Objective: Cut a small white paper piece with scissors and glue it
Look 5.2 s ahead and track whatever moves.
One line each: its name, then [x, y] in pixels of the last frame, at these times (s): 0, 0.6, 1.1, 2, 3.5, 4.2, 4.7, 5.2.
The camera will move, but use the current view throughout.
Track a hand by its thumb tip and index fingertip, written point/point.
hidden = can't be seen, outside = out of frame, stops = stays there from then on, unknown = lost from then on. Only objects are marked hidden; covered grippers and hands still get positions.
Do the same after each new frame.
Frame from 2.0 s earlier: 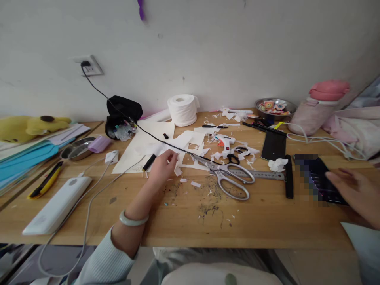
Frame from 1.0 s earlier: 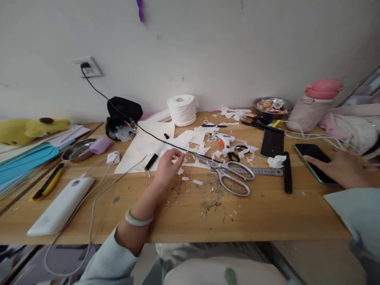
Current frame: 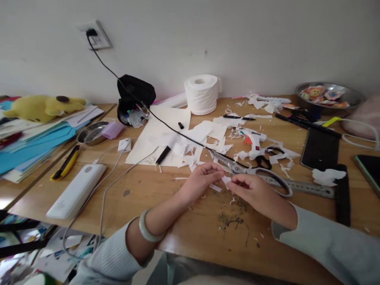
small white paper piece: [226, 180] [223, 189] [223, 192] [236, 167] [229, 169] [232, 171] [231, 174] [229, 169]
small white paper strip: [216, 188] [216, 188] [216, 188] [229, 168] [225, 169] [221, 184] stops
left hand: [226, 174]/[223, 172] [224, 183]/[228, 188] [196, 166]/[203, 165] [231, 168]/[231, 164] [226, 172]/[226, 166] [218, 179]/[225, 182] [215, 181]/[227, 182] [222, 169]/[226, 170]
right hand: [227, 183]/[231, 194] [226, 190]/[227, 197] [229, 192]/[230, 198] [238, 171]/[238, 171] [235, 176]/[226, 173] [236, 176]/[229, 173] [235, 177]/[228, 176] [236, 177]/[227, 173]

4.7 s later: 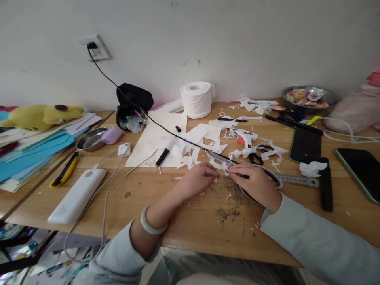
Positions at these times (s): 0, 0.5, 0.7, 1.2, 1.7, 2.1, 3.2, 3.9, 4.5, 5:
large silver scissors: [252, 169] [252, 169] [252, 169] [240, 173] [243, 164] [233, 173] [227, 175] stops
small white paper piece: [226, 170] [224, 165] [224, 170] [208, 156] [201, 149] [197, 145] [198, 148] stops
left hand: [212, 178]/[223, 179] [218, 166]/[221, 167] [222, 170]/[226, 168] [209, 159]/[211, 153] [204, 153]/[203, 144] [197, 149]/[197, 141] [199, 148]/[192, 147] [202, 150]/[195, 147] stops
right hand: [230, 173]/[223, 173] [231, 172]/[223, 170] [228, 174]/[220, 172] [246, 181]/[252, 179] [236, 172]/[235, 174] [240, 183]/[222, 184] [234, 191]/[219, 185] [231, 191]/[219, 187] [230, 189]/[222, 188] [228, 189]/[218, 185]

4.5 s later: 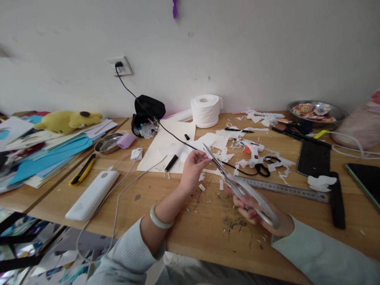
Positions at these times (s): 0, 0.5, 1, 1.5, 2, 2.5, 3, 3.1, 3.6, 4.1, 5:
left hand: [212, 159]/[205, 155] [211, 159]/[205, 155] [211, 159]/[204, 154] [207, 154]/[208, 163] stops

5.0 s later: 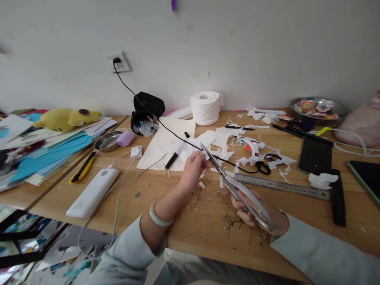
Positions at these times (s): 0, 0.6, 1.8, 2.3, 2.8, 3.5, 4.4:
large silver scissors: [232, 183] [233, 184] [232, 184] [241, 178] [234, 183] stops
right hand: [237, 193]/[225, 197] [243, 196]/[227, 201] [236, 192]/[227, 198] [247, 188]/[231, 193] [246, 194]/[229, 199] [244, 194]/[228, 199] [240, 191]/[228, 199]

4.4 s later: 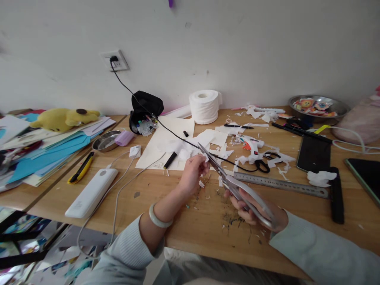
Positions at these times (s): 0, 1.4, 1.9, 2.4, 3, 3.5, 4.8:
small white paper piece: [205, 158] [202, 148] stops
left hand: [206, 158]/[204, 167] [206, 153]/[197, 146] [206, 153]/[199, 149] stops
right hand: [239, 189]/[227, 197] [243, 194]/[231, 198] [242, 196]/[229, 198] [238, 193]/[226, 194] [237, 192]/[227, 197] [236, 193]/[228, 197] [243, 198]/[229, 198]

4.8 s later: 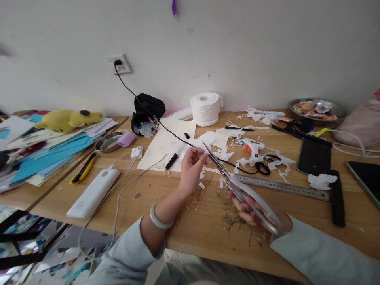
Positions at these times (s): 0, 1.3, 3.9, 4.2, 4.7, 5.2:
large silver scissors: [235, 184] [233, 182] [246, 175] stops
white and orange hot glue gun: [252, 147] [252, 147] [252, 147] [252, 146] [265, 127] [245, 136]
small white paper piece: [205, 152] [207, 153] [219, 183] stops
left hand: [208, 155]/[202, 153] [208, 156]/[206, 155] [305, 200]/[292, 210] [233, 192]/[224, 191] [216, 186]/[215, 189] [213, 184]/[210, 188]
right hand: [244, 200]/[230, 199] [237, 191]/[229, 199] [245, 157]/[249, 150] [249, 151]/[260, 156] [262, 132]/[260, 134] [254, 148]/[255, 140]

